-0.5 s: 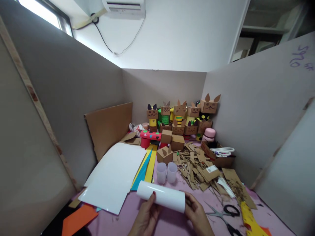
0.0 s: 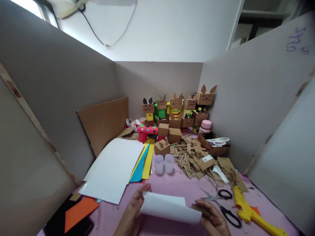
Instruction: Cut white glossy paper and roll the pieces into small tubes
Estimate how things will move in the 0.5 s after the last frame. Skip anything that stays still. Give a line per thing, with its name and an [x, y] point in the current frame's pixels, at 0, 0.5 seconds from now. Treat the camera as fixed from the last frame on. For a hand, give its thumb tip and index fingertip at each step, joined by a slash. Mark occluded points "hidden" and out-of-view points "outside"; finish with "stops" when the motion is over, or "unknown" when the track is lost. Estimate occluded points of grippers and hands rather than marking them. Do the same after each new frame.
white glossy paper sheet: [168, 208] [165, 230]
left hand: [141, 194]/[146, 186] [149, 202]/[144, 190]

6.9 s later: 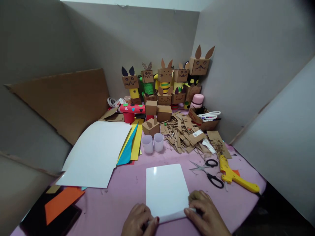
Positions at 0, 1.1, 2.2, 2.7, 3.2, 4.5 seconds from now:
white glossy paper sheet: [167, 192] [167, 190] [161, 190] [162, 192] [159, 188] [160, 193]
black-handled scissors: [207, 170] [207, 170] [207, 170] [207, 170] [207, 170] [201, 207]
right hand: [185, 208]/[189, 218] [187, 205]/[189, 203] [202, 224]/[191, 209] [186, 207]/[183, 205] [187, 201]/[186, 204] [207, 214]/[198, 208]

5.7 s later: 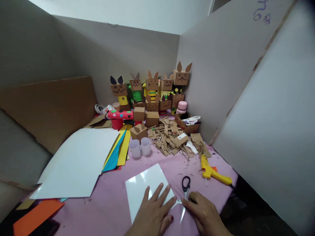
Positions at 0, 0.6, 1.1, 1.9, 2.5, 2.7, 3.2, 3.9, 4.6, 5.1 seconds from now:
black-handled scissors: [185, 199] [186, 201] [187, 206] [189, 202] [190, 202] [192, 207] [187, 207] [187, 213] [182, 215] [180, 220]
left hand: [170, 217]/[178, 199] [173, 219]/[179, 200] [167, 220]/[178, 205] [166, 208]/[184, 204] [167, 208]/[183, 204] [166, 209]/[183, 205] [166, 209]/[183, 204] [168, 212]/[181, 213] [166, 213]/[180, 211] [165, 213]/[179, 211]
right hand: [191, 207]/[181, 203] [192, 210]/[182, 207] [195, 215]/[184, 209] [196, 210]/[184, 206] [199, 212]/[187, 208] [200, 214]/[188, 211] [197, 218]/[185, 213] [195, 222]/[182, 217] [190, 226]/[178, 221] [188, 228]/[177, 226]

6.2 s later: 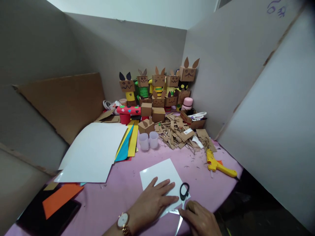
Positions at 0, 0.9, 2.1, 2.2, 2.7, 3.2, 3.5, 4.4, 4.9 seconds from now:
white glossy paper sheet: [162, 186] [162, 187] [163, 187] [163, 188] [164, 189] [162, 191] stops
black-handled scissors: [183, 208] [182, 211] [177, 209] [177, 209] [179, 209] [176, 210] [173, 211] [175, 217] [170, 216]
left hand: [168, 202]/[180, 199] [153, 207]/[169, 203] [156, 208]/[155, 211] [155, 209]/[162, 204] [154, 213]/[169, 211] [156, 213]/[169, 211] [157, 213]/[169, 211] [156, 216]/[169, 214] [156, 216]/[168, 214]
right hand: [186, 213]/[177, 211] [189, 217]/[177, 214] [181, 217]/[172, 213] [181, 217]/[172, 213] [185, 221]/[172, 216] [185, 226]/[170, 220] [182, 226]/[169, 221] [179, 227]/[166, 225] [175, 228]/[164, 227]

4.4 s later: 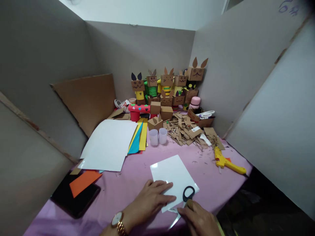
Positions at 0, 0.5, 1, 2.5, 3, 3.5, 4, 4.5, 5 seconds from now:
white glossy paper sheet: [173, 180] [173, 180] [173, 179] [175, 166] [175, 166] [175, 165] [177, 167] [176, 161] [170, 158]
black-handled scissors: [183, 208] [178, 207] hidden hidden [190, 165] [193, 163] [201, 159] stops
narrow white paper strip: hidden hidden hidden [171, 164] [186, 142] [197, 126] stops
left hand: [167, 202]/[179, 200] [168, 201]/[178, 200] [166, 201]/[177, 198] [157, 166]/[156, 174] unknown

